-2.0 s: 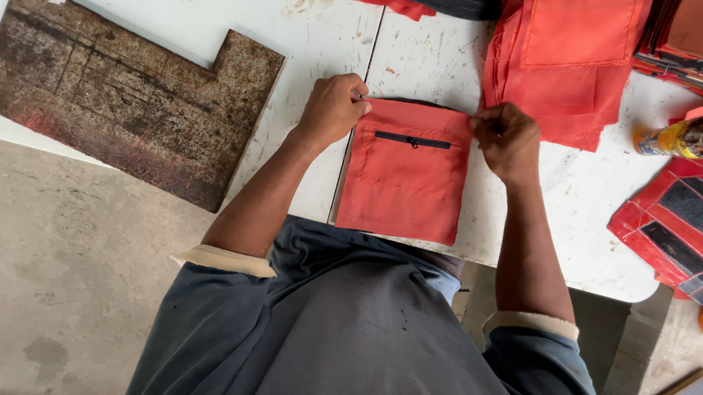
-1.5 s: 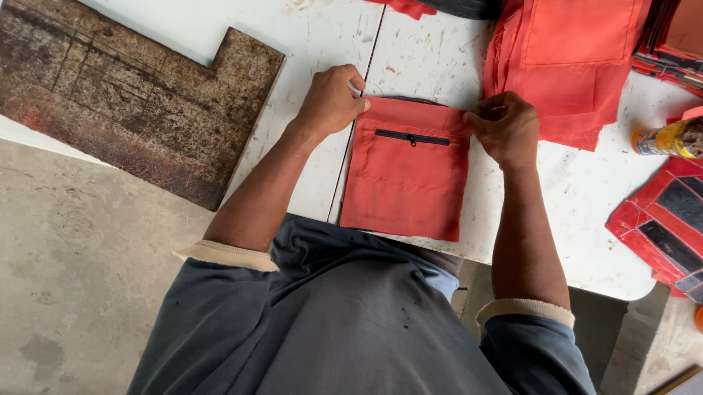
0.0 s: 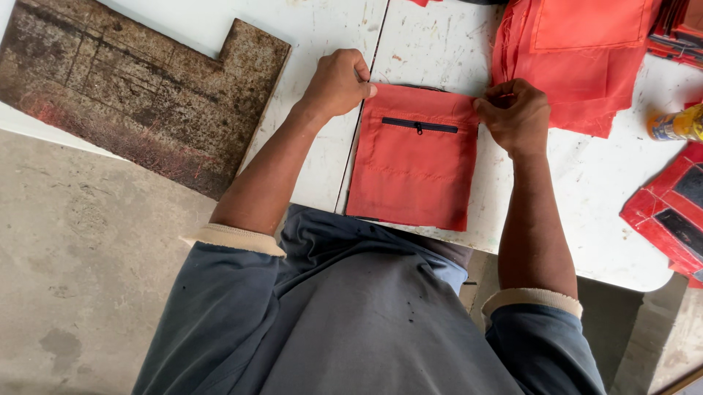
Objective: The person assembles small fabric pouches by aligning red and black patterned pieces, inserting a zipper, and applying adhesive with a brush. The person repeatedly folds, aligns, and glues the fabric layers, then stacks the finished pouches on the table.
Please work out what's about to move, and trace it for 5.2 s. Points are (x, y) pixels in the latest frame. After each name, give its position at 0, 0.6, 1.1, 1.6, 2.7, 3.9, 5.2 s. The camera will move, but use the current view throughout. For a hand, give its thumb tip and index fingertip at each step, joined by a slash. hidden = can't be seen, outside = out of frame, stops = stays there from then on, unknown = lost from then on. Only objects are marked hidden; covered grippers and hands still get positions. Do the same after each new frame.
red zippered pouch panel with patchwork back: (414, 156) (414, 156) (411, 156) (392, 148) (423, 156) (418, 144) (412, 158)
left hand: (374, 89)/(362, 82) (374, 87)/(360, 74) (366, 91)/(342, 86) (361, 113)/(365, 100) (389, 140)/(376, 107) (369, 174)/(370, 171) (353, 199)/(343, 204)
right hand: (482, 102)/(493, 99) (480, 101)/(493, 96) (485, 104)/(501, 100) (401, 139)/(404, 105) (484, 181)/(491, 181) (465, 192)/(459, 190) (445, 222)/(462, 214)

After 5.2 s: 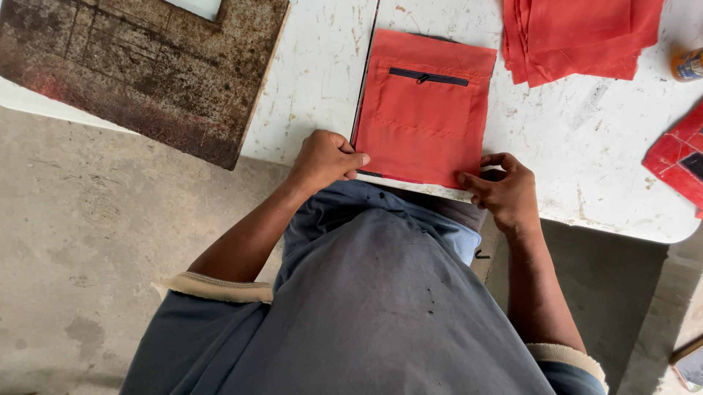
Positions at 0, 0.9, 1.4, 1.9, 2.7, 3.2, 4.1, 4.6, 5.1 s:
red zippered pouch panel with patchwork back: (424, 110) (418, 114) (428, 89) (425, 95) (424, 98) (424, 99) (421, 105) (426, 113) (470, 128)
left hand: (364, 157)/(354, 164) (359, 165)/(346, 173) (370, 131)/(359, 143) (363, 145)/(357, 154) (365, 148)/(356, 157) (367, 154)/(349, 155) (383, 180)/(404, 159) (340, 193)/(352, 169) (428, 153)/(425, 140)
right hand: (460, 176)/(478, 167) (459, 176)/(474, 168) (469, 152)/(486, 142) (464, 162)/(482, 145) (466, 163)/(487, 145) (460, 169)/(490, 145) (440, 185)/(420, 155) (442, 212)/(449, 178) (516, 172)/(534, 148)

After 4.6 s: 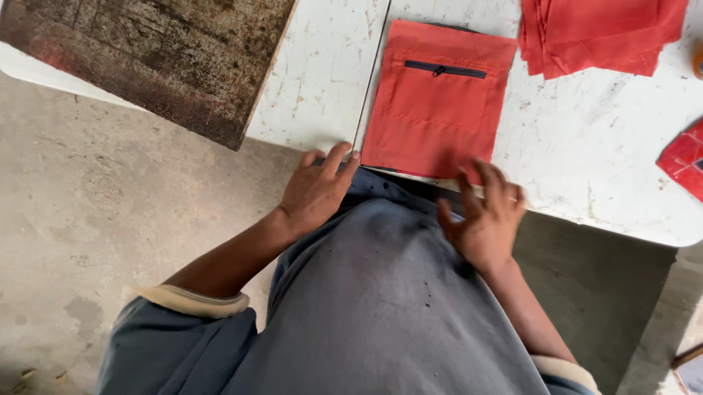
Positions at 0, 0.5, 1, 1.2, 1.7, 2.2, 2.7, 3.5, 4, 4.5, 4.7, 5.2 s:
red zippered pouch panel with patchwork back: (437, 101) (483, 115) (548, 142) (546, 143) (477, 104) (443, 97) stops
left hand: (345, 179)/(358, 155) (439, 138)/(436, 124) (564, 101)/(565, 72) (565, 101)/(570, 65) (420, 119)/(434, 120) (375, 112)/(374, 99) (466, 51)/(467, 44) (481, 112)/(490, 78) (469, 86)/(489, 60) (403, 16)/(400, 23) (372, 64)/(359, 84) (384, 75)/(375, 89)
right hand: (448, 204)/(457, 169) (528, 163)/(549, 137) (647, 155)/(669, 95) (640, 147)/(654, 100) (517, 155)/(519, 146) (490, 149)/(501, 139) (517, 82)/(522, 76) (503, 89)/(516, 82) (482, 108)/(483, 102) (435, 95)/(476, 60) (421, 91)/(432, 50) (401, 101)/(395, 59)

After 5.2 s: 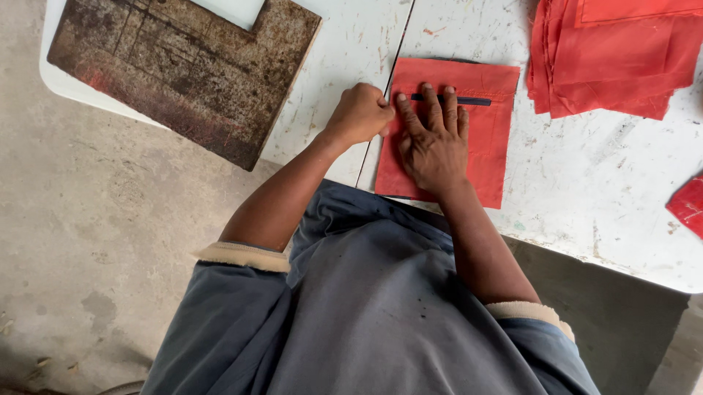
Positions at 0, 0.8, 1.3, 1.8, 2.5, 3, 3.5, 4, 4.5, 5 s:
red zippered pouch panel with patchwork back: (448, 132) (448, 135) (446, 138) (439, 146) (527, 200) (529, 195) (529, 195) (535, 134) (528, 119) (532, 115)
yellow glue-crusted bottle: outside outside outside outside (699, 156) (584, 221) (593, 223) (632, 212) (596, 175) (480, 207)
stack of red fabric linings: (613, 52) (613, 52) (613, 52) (613, 52) (613, 52) (675, 5) outside (686, 7) stops
left hand: (392, 108)/(384, 121) (416, 106)/(417, 95) (435, 118)/(411, 59) (429, 124)/(411, 60) (515, 178)/(530, 125) outside outside (501, 145)/(555, 108) (498, 164)/(543, 128) (501, 156)/(548, 123)
right hand: (408, 135)/(403, 96) (414, 134)/(421, 95) (454, 142)/(507, 107) (562, 204)/(625, 193) outside (589, 228)/(657, 217) (591, 226)/(667, 213) (623, 214)/outside (564, 183)/(638, 169) (521, 203)/(545, 168)

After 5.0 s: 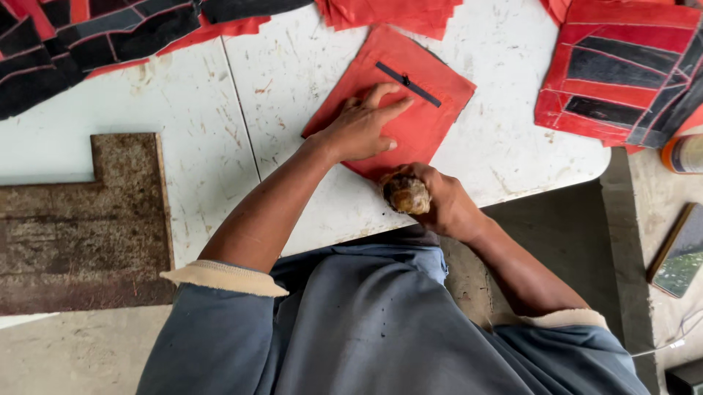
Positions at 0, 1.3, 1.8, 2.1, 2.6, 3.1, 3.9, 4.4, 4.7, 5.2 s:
red zippered pouch panel with patchwork back: (390, 104) (386, 131) (389, 127) (387, 130) (368, 144) (370, 142) (368, 145) stops
yellow glue-crusted bottle: (405, 192) (449, 156) (410, 206) (454, 152) (481, 196) (438, 171) (437, 92) (455, 198) (450, 178) (431, 102)
left hand: (390, 148)/(408, 102) (386, 176)/(404, 130) (389, 172)/(406, 126) (387, 176)/(404, 128) (395, 166)/(395, 105) (391, 172)/(398, 107) (389, 175)/(396, 108) (388, 177)/(395, 109) (388, 175)/(391, 104) (386, 175)/(389, 107)
right hand: (425, 181)/(424, 144) (437, 169)/(466, 120) (409, 225)/(407, 198) (442, 162)/(467, 129) (450, 210)/(495, 177) (416, 186)/(457, 144) (416, 115)/(446, 70) (427, 214)/(459, 182) (420, 191)/(466, 158) (414, 118)/(455, 71)

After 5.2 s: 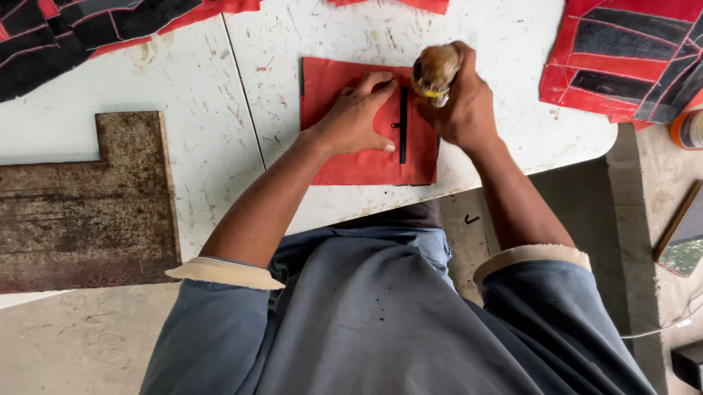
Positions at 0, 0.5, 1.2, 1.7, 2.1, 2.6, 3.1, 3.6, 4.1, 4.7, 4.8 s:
red zippered pouch panel with patchwork back: (369, 123) (390, 103) (405, 100) (405, 101) (408, 99) (406, 100) (403, 101) (392, 97) stops
yellow glue-crusted bottle: (435, 72) (490, 164) (484, 55) (489, 43) (483, 134) (489, 139) (485, 19) (500, 164) (444, 7) (467, 9) (476, 56)
left hand: (389, 152)/(392, 83) (396, 156)/(391, 79) (403, 154)/(424, 88) (406, 155)/(427, 86) (412, 152)/(426, 83) (408, 154)/(424, 86) (405, 155)/(423, 87) (394, 133)/(380, 69) (398, 132)/(386, 55) (400, 136)/(409, 81) (399, 135)/(409, 80)
right hand: (417, 91)/(459, 40) (459, 175)/(507, 142) (457, 71)/(509, 25) (460, 63)/(512, 12) (454, 149)/(499, 110) (462, 152)/(515, 119) (462, 46)/outside (470, 175)/(520, 145) (423, 45)/outside (443, 35)/outside (451, 79)/(495, 27)

